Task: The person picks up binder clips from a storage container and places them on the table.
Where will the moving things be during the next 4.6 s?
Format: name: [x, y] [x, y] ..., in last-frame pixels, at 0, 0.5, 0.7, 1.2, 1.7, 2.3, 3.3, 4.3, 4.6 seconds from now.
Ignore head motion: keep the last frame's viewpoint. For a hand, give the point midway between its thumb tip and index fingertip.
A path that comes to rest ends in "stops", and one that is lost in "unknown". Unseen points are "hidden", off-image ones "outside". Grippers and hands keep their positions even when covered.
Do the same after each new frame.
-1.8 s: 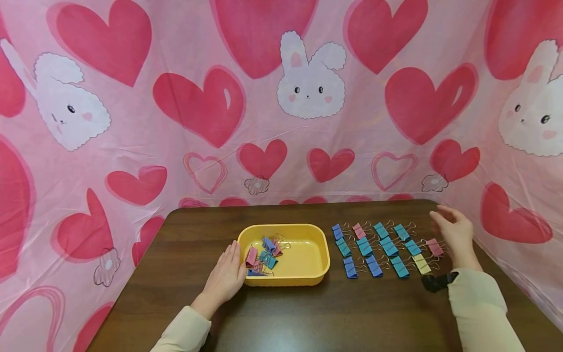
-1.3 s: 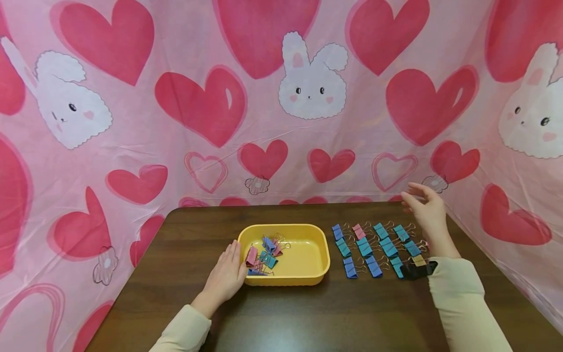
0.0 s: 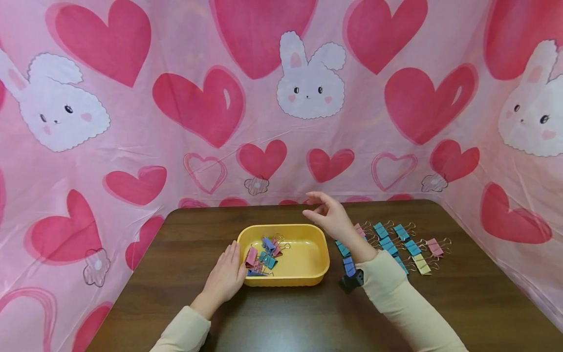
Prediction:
blue binder clip: [256, 273] [256, 273] [256, 273] [256, 273] [256, 273] [257, 272] [285, 257] [330, 231] [344, 226]
right hand: [305, 205] [283, 226] [276, 237] [267, 258] [263, 266] [264, 269] [290, 244] [336, 218] [353, 214]

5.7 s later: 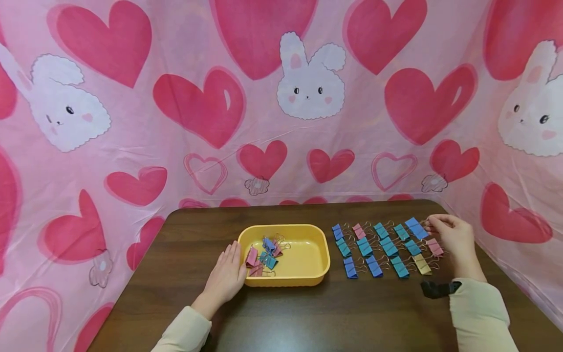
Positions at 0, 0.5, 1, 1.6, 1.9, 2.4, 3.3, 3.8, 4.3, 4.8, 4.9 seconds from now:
blue binder clip: [417, 229] [436, 243] [444, 255] [447, 266] stops
right hand: [432, 218] [451, 233] [461, 247] [463, 258] [465, 256] [460, 233] [384, 192] [338, 199] [306, 215] [282, 236] [278, 241]

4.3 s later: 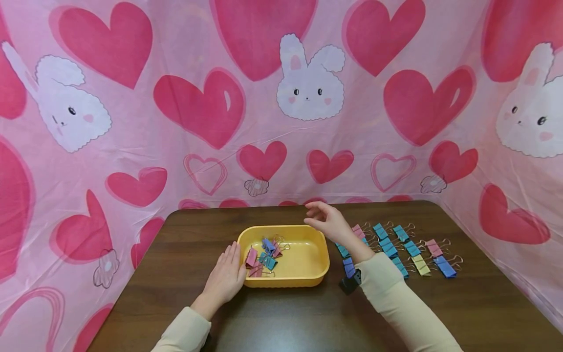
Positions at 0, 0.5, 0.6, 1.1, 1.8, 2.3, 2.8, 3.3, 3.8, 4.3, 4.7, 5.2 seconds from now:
pink binder clip: [255, 271] [255, 271] [255, 271] [255, 271] [255, 271] [255, 270] [261, 267] [269, 258] [289, 250] [312, 249] [330, 258] [350, 274]
right hand: [306, 215] [281, 237] [277, 241] [265, 258] [260, 269] [259, 271] [264, 265] [275, 255] [297, 246] [323, 246] [345, 252] [365, 267]

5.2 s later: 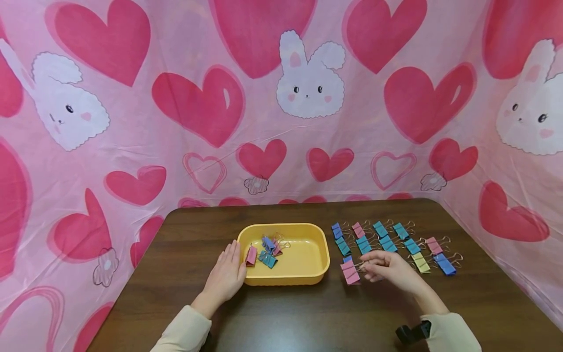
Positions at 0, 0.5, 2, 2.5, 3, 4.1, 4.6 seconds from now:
pink binder clip: [350, 273] [356, 286] stops
right hand: [366, 265] [368, 275] [363, 244] [331, 225] [298, 224] [250, 246] [246, 250]

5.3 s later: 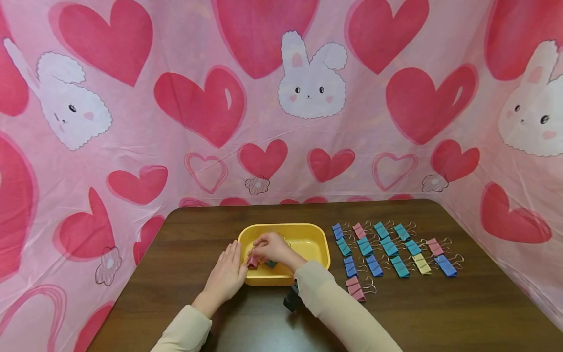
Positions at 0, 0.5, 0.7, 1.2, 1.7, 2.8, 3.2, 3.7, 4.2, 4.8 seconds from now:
pink binder clip: [253, 259] [260, 253] [265, 251] [277, 245] [303, 244] [365, 250] [378, 260] [385, 279] stops
right hand: [251, 252] [263, 245] [268, 243] [283, 237] [312, 235] [382, 244] [396, 252] [400, 269] [401, 266] [386, 223]

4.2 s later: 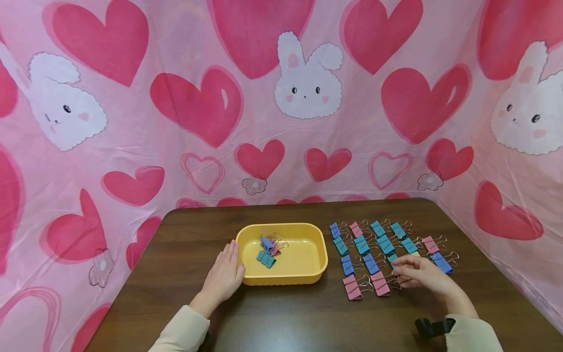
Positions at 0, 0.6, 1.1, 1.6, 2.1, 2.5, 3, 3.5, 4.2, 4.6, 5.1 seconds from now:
teal binder clip: [266, 258] [266, 258] [266, 258] [266, 258] [266, 258] [266, 258] [266, 260] [266, 267] [271, 267] [279, 259] [294, 243]
pink binder clip: [274, 250] [274, 250] [274, 250] [274, 250] [274, 250] [274, 250] [275, 254] [275, 259] hidden hidden [289, 252]
right hand: [397, 269] [382, 226] [341, 202] [300, 212] [277, 232] [269, 244] [267, 250] [269, 256] [275, 259] [285, 249] [302, 234]

